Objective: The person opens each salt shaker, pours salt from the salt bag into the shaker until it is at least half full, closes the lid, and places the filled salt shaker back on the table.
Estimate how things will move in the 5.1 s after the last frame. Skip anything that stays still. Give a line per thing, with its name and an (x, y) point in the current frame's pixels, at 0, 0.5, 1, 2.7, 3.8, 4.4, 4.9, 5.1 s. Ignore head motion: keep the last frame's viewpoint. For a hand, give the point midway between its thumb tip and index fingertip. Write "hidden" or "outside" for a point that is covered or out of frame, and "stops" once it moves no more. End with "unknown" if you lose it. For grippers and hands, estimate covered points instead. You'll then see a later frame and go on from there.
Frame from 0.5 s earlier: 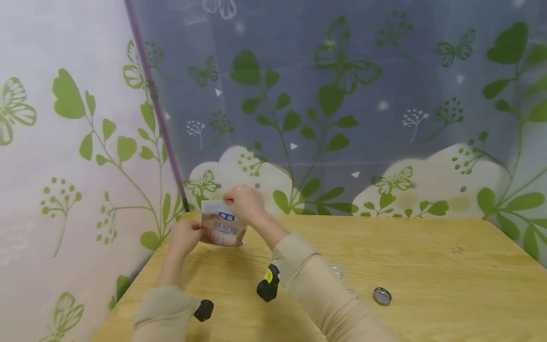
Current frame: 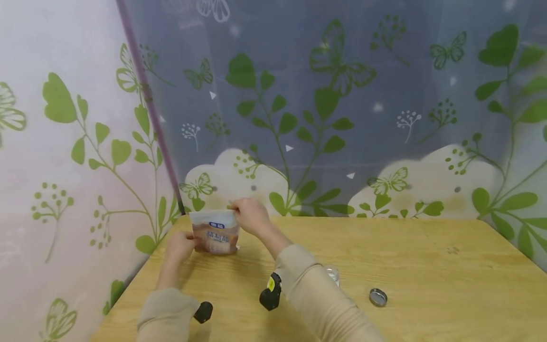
right hand: (235, 208) (235, 210) (234, 213) (270, 215) (349, 251) (363, 281) (369, 292) (368, 292)

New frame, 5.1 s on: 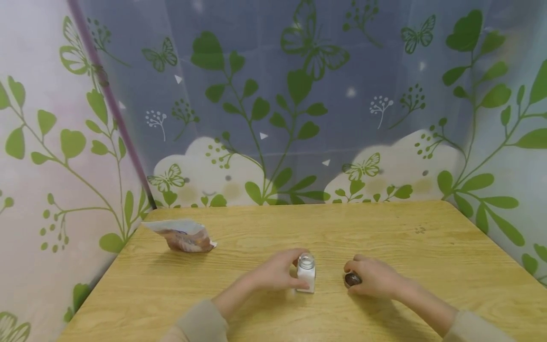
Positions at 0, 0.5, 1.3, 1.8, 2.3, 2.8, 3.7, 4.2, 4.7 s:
round metal shaker lid: (353, 278) (352, 279) (342, 266) (327, 257) (316, 253) (308, 258) stops
right hand: (342, 277) (341, 277) (332, 261) (319, 252) (308, 253) (300, 256) stops

